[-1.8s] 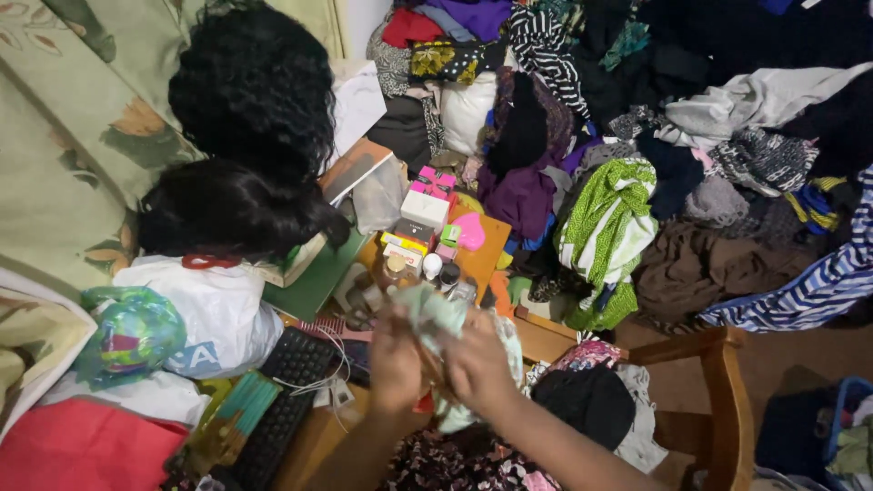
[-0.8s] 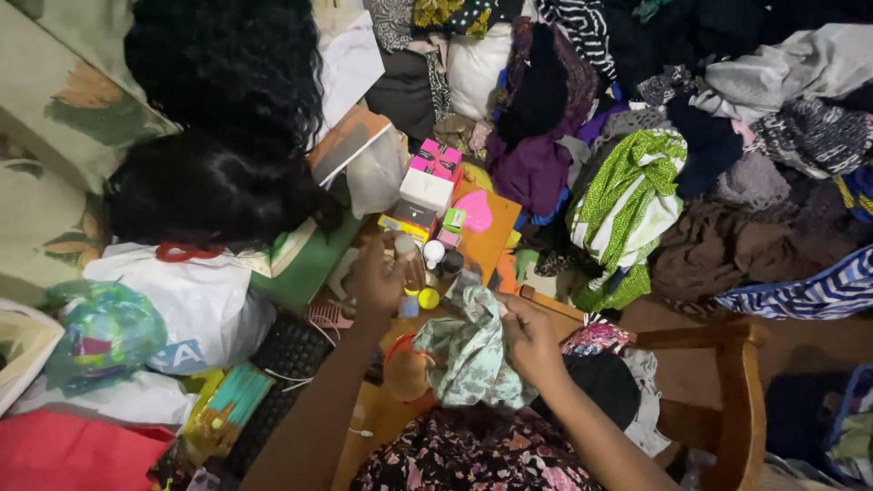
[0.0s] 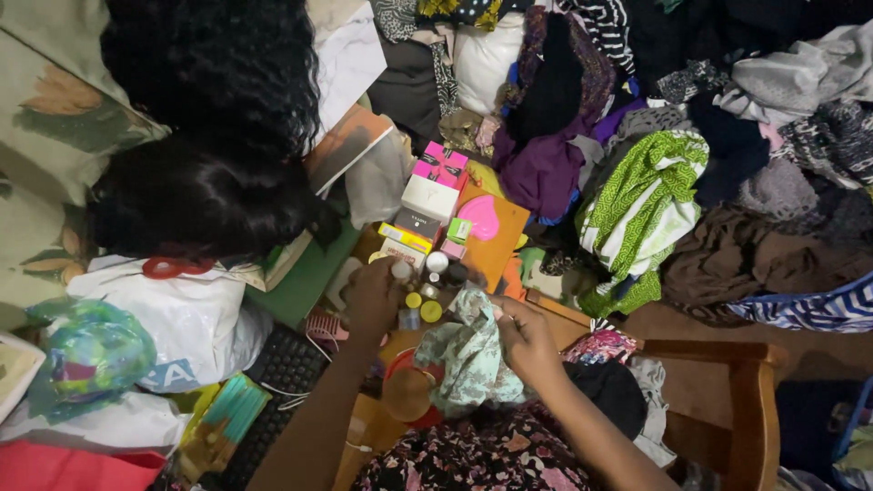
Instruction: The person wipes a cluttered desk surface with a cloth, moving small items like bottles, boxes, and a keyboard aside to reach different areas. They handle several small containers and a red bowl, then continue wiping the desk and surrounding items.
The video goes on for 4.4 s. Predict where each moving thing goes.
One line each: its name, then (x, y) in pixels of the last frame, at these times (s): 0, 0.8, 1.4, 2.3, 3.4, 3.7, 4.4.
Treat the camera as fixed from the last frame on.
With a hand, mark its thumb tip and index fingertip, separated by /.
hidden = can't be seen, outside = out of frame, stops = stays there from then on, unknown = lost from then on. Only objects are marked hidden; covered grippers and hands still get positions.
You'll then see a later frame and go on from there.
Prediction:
pale green patterned cloth: (468, 352) (461, 363) (469, 368) (445, 380) (439, 403) (451, 401) (476, 382)
beige bottle with brown cap: hidden hidden hidden (384, 360) (396, 368) (358, 318) (361, 296)
left hand: (401, 280)/(396, 260) (346, 310)/(350, 278) (355, 293)/(354, 284) (392, 363)/(387, 331) (380, 386)/(372, 350) (350, 335)/(333, 310) (374, 307)/(366, 289)
right hand: (497, 316)/(485, 299) (491, 325)/(479, 308) (499, 333)/(486, 316) (470, 345)/(465, 321) (469, 338)/(442, 337) (482, 343)/(461, 334) (511, 329)/(490, 327)

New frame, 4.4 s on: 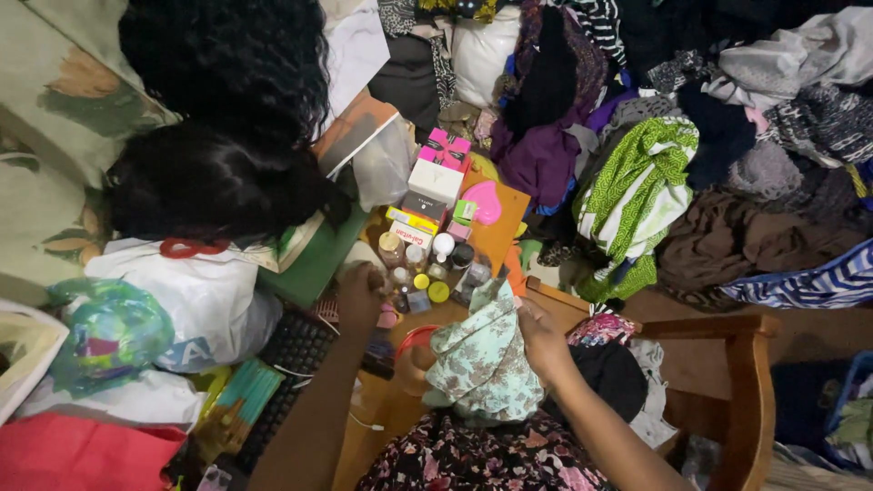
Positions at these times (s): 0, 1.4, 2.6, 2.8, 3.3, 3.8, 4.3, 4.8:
pale green patterned cloth: (484, 357) (487, 360) (447, 384) (452, 382) (453, 394) (459, 385) (467, 367) (467, 364)
clear bottle with whitish cap: hidden (397, 287) (420, 335) (422, 332) (415, 333) (390, 276) stops
left hand: (381, 289)/(373, 272) (405, 296)/(391, 275) (415, 356)/(400, 336) (416, 354)/(399, 338) (408, 350)/(395, 331) (394, 281)/(381, 271) (397, 279)/(391, 267) (395, 276)/(393, 262)
right hand: (517, 305)/(497, 304) (519, 307)/(501, 304) (473, 341)/(469, 310) (482, 329)/(476, 304) (477, 365)/(459, 339) (497, 351)/(475, 327) (507, 341)/(485, 315) (507, 333)/(485, 315)

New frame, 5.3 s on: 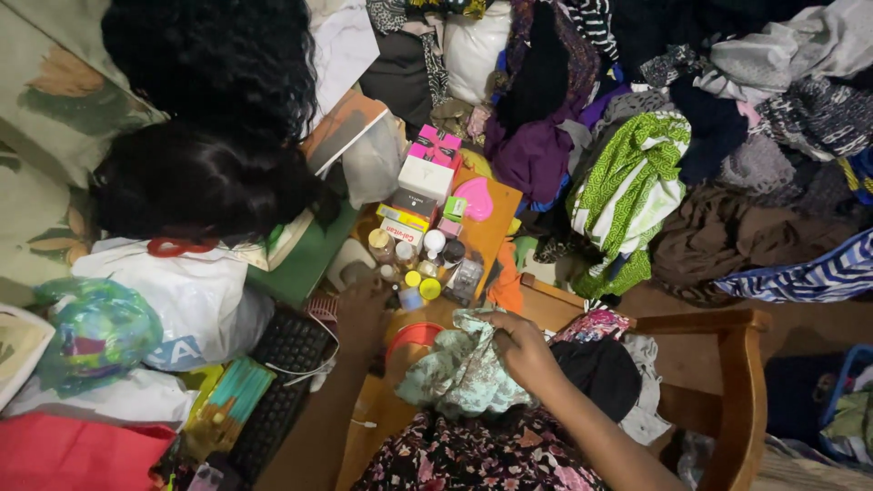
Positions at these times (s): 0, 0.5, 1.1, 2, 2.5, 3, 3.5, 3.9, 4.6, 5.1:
pale green patterned cloth: (461, 368) (466, 381) (465, 382) (462, 380) (456, 382) (454, 403) (459, 396) (465, 381) (450, 369) (451, 391)
small dark purple bottle: hidden hidden hidden hidden hidden (397, 327) (401, 322) (396, 323) (427, 362) (416, 342)
left hand: (391, 315)/(389, 287) (379, 303)/(381, 288) (376, 309)/(379, 304) (331, 327)/(334, 320) (405, 338)/(396, 331) (391, 359)/(394, 333) (393, 327)/(390, 323) (398, 324)/(389, 328) (441, 367)/(440, 373) (415, 353)/(410, 351)
right hand: (499, 338)/(478, 318) (506, 351)/(483, 329) (505, 354)/(485, 333) (498, 353)/(472, 331) (481, 338)/(464, 325) (456, 370)/(454, 366) (465, 355)/(452, 339) (478, 347)/(466, 327) (453, 337)/(445, 326) (450, 343)/(447, 338)

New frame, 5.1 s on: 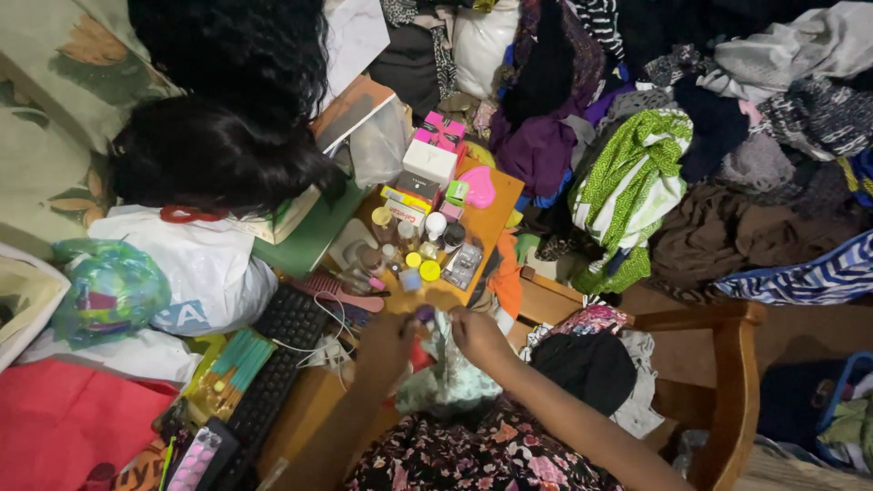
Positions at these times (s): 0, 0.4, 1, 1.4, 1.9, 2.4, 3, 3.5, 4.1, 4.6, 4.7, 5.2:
pale green patterned cloth: (453, 366) (454, 353) (456, 345) (456, 344) (458, 343) (463, 344) (461, 336) (476, 354) (470, 342) (474, 338) (474, 338) (464, 323)
small dark purple bottle: (421, 315) (404, 298) hidden hidden hidden hidden hidden hidden hidden hidden hidden hidden
small container with blue top: (411, 280) (411, 280) (411, 280) (411, 280) (417, 287) (393, 289) (399, 299) (423, 305) stops
slim dark bottle with gold cap: hidden hidden hidden hidden hidden hidden hidden (398, 269) hidden hidden hidden (421, 303)
left hand: (420, 325)/(415, 324) (407, 300)/(395, 302) (398, 294)/(399, 289) (409, 302)/(403, 278) (405, 295)/(403, 281) (390, 302)/(381, 283) (393, 319)/(384, 296) (419, 311)/(414, 303) (405, 286)/(402, 275) (408, 272)/(400, 260) (407, 274)/(401, 255) (438, 311)/(427, 312)
right hand: (455, 318)/(452, 314) (447, 305)/(449, 299) (446, 300)/(452, 294) (447, 301)/(455, 294) (452, 307)/(458, 278) (431, 320)/(415, 305) (424, 312)/(418, 302) (472, 333)/(469, 331) (474, 322)/(465, 312) (483, 319)/(469, 309) (483, 319)/(468, 310) (470, 310)/(446, 300)

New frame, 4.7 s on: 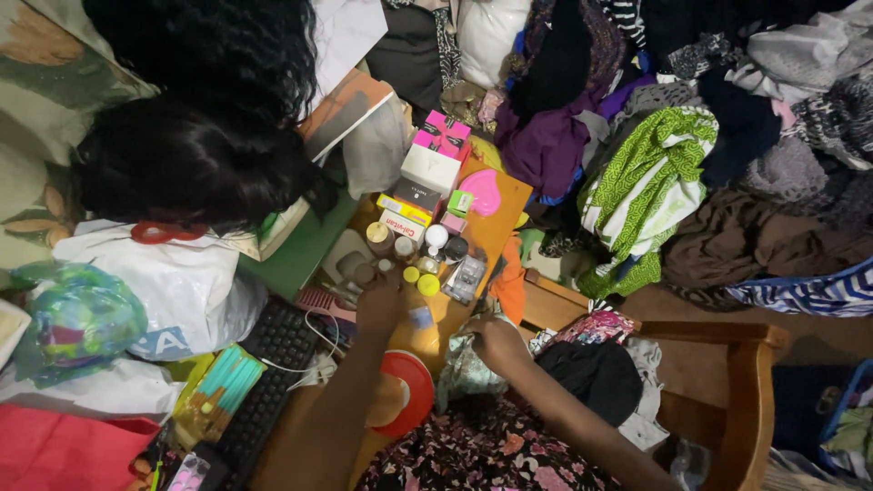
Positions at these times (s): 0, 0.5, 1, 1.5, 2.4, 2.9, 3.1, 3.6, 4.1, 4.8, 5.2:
pale green patterned cloth: (471, 361) (460, 358) (460, 367) (460, 368) (460, 352) (456, 349) (456, 352) (463, 357) (464, 354) (469, 352) (473, 350)
slim dark bottle with gold cap: hidden (415, 329) (422, 335) (395, 297) (388, 293) stops
left hand: (402, 289)/(395, 269) (432, 338)/(422, 337) (437, 340)/(434, 336) (392, 303)/(382, 286) (384, 297)/(383, 286) (391, 313)/(377, 285) (393, 322)/(385, 306) (385, 303)/(381, 295) (387, 307)/(379, 291) (426, 287)/(424, 284) (431, 302)/(420, 294)
right hand: (480, 341)/(465, 331) (466, 343)/(441, 334) (470, 344)/(459, 323) (470, 334)/(468, 332) (469, 321)/(468, 316) (464, 320)/(466, 314) (465, 320)/(465, 316) (471, 327)/(471, 322) (473, 326)/(474, 320) (478, 326)/(479, 322) (482, 324)/(483, 319)

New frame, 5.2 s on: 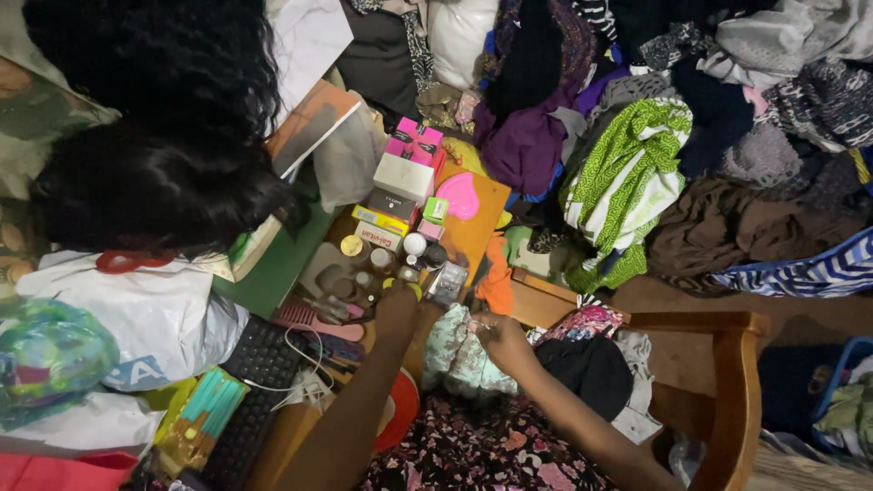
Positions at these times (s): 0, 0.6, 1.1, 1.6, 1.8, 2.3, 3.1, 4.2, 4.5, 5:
pale green patterned cloth: (462, 355) (464, 355) (470, 356) (469, 367) (463, 385) (483, 375) (457, 395) (467, 363) stops
small jar with wide yellow lid: (413, 291) (417, 292) (420, 314) (436, 343) (446, 356) (444, 352) (442, 345) (409, 298) stops
left hand: (420, 307)/(408, 299) (416, 298)/(408, 288) (426, 330)/(406, 305) (445, 364)/(447, 345) (452, 375)/(454, 346) (449, 394)/(441, 360) (447, 368)/(439, 329) (410, 307)/(401, 298) (409, 305)/(402, 305) (391, 299)/(386, 299)
right hand: (471, 328)/(471, 322) (473, 330)/(475, 326) (486, 323)/(482, 320) (476, 357)/(469, 333) (482, 334)/(467, 327) (458, 389)/(447, 376) (465, 346)/(447, 338) (482, 331)/(482, 343) stops

